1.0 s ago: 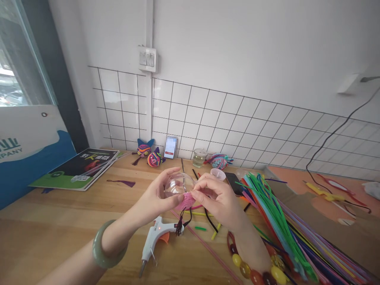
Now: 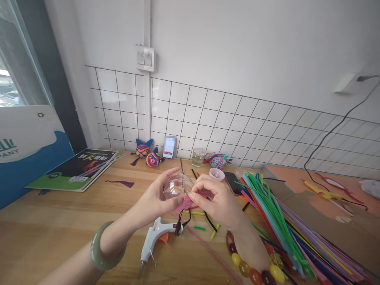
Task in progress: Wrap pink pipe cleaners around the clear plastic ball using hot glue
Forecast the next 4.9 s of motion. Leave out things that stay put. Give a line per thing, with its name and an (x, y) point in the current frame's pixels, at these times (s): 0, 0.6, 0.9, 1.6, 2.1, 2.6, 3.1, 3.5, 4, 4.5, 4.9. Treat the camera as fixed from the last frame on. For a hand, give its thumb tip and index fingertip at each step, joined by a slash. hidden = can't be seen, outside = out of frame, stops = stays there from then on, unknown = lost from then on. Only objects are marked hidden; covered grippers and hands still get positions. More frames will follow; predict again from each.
pink pipe cleaner: (186, 202) (186, 202) (185, 203) (182, 204) (178, 194) (177, 191) (176, 189) stops
left hand: (186, 195)/(181, 170) (185, 194)/(181, 169) (185, 195)/(180, 170) (185, 193)/(179, 170) (177, 184)/(175, 171) (174, 181)/(174, 170) (173, 179)/(175, 171) stops
right hand: (190, 193)/(193, 201) (191, 193)/(193, 199) (189, 193)/(192, 200) (187, 192)/(190, 199) (195, 185)/(192, 185) (193, 185)/(184, 184) (191, 185)/(180, 183) (190, 185)/(179, 183) stops

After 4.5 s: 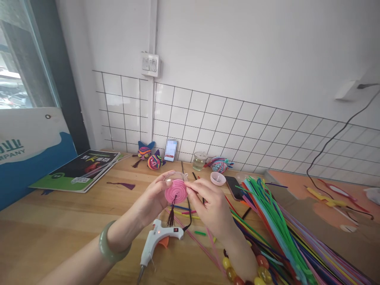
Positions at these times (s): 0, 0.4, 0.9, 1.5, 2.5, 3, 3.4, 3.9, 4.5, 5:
right hand: (190, 188)/(180, 185) (191, 188)/(179, 185) (191, 188)/(180, 185) (190, 187)/(181, 185) (190, 188)/(180, 184) (177, 197)/(180, 180) (173, 197)/(180, 177) (174, 196)/(181, 177) (177, 196)/(183, 177) (180, 197)/(184, 180)

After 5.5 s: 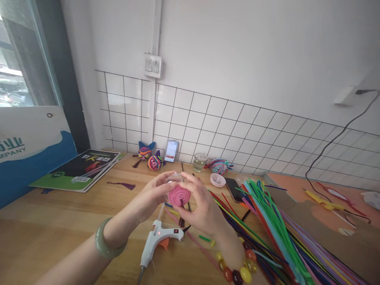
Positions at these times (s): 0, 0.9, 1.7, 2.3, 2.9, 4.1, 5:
clear plastic ball with tassel: (179, 189) (175, 190) (167, 179) (164, 176) (155, 167) (154, 166) (157, 169)
pink pipe cleaner: (179, 195) (175, 195) (171, 177) (168, 175) (160, 168) (165, 170) (168, 173)
white hot glue gun: (156, 237) (156, 237) (156, 237) (152, 240) (179, 209) (197, 185) (199, 184)
left hand: (178, 183)/(179, 176) (175, 184)/(178, 175) (167, 172)/(171, 168) (162, 168)/(166, 162) (153, 162)/(156, 152) (160, 171)/(154, 149) (162, 172)/(157, 149)
right hand: (177, 203)/(177, 186) (175, 203)/(177, 176) (188, 196)/(186, 199) (163, 247)/(172, 240) (192, 218)/(188, 214) (205, 198)/(202, 188) (207, 195)/(203, 187)

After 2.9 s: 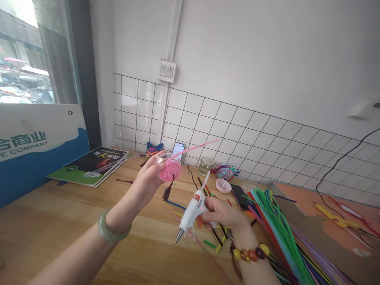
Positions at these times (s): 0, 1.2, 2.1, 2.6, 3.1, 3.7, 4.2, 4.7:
pink pipe cleaner: (172, 169) (178, 171) (180, 174) stops
white hot glue gun: (194, 209) (219, 187) (221, 186) stops
left hand: (167, 162)/(169, 153) (174, 171)/(168, 150) stops
right hand: (202, 220)/(196, 217) (217, 201)/(214, 191) (219, 198)/(216, 190) (219, 199)/(216, 194) (218, 199)/(214, 193) (220, 196)/(215, 188) (219, 196)/(215, 190) (220, 195)/(215, 195)

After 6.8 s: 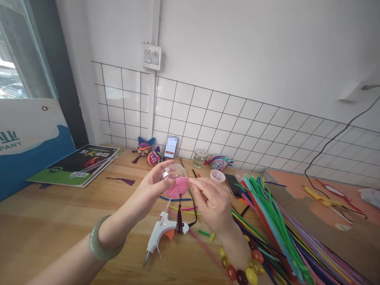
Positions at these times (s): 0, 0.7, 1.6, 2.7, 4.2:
clear plastic ball with tassel: (175, 180) (175, 178) (181, 179) (175, 188) (175, 182)
pink pipe cleaner: (179, 186) (179, 185) (186, 182) (177, 193) (179, 187)
left hand: (177, 177)/(175, 162) (175, 176)/(174, 161) (172, 173)/(173, 161) (177, 184)/(179, 172) (177, 180)/(176, 166)
right hand: (198, 184)/(185, 182) (193, 186)/(183, 180) (177, 191)/(188, 171) (176, 199)/(173, 180) (198, 182)/(190, 180)

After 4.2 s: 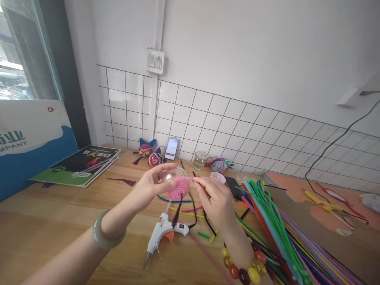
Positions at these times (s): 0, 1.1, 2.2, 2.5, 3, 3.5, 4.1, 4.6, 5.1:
clear plastic ball with tassel: (176, 183) (180, 183) (166, 173) (162, 167) (159, 166) (159, 165) (161, 166) stops
pink pipe cleaner: (180, 188) (183, 186) (169, 174) (164, 167) (163, 166) (166, 169) (168, 170) stops
white hot glue gun: (161, 230) (161, 230) (161, 230) (163, 224) (165, 216) (208, 181) stops
left hand: (178, 181)/(177, 167) (179, 179)/(177, 169) (170, 167)/(171, 161) (161, 159)/(164, 153) (159, 163)/(158, 147) (162, 169)/(158, 147) (166, 171)/(162, 148) (166, 174)/(162, 150) (167, 174)/(163, 150)
right hand: (198, 183)/(191, 181) (178, 195)/(184, 171) (191, 190)/(189, 186) unknown

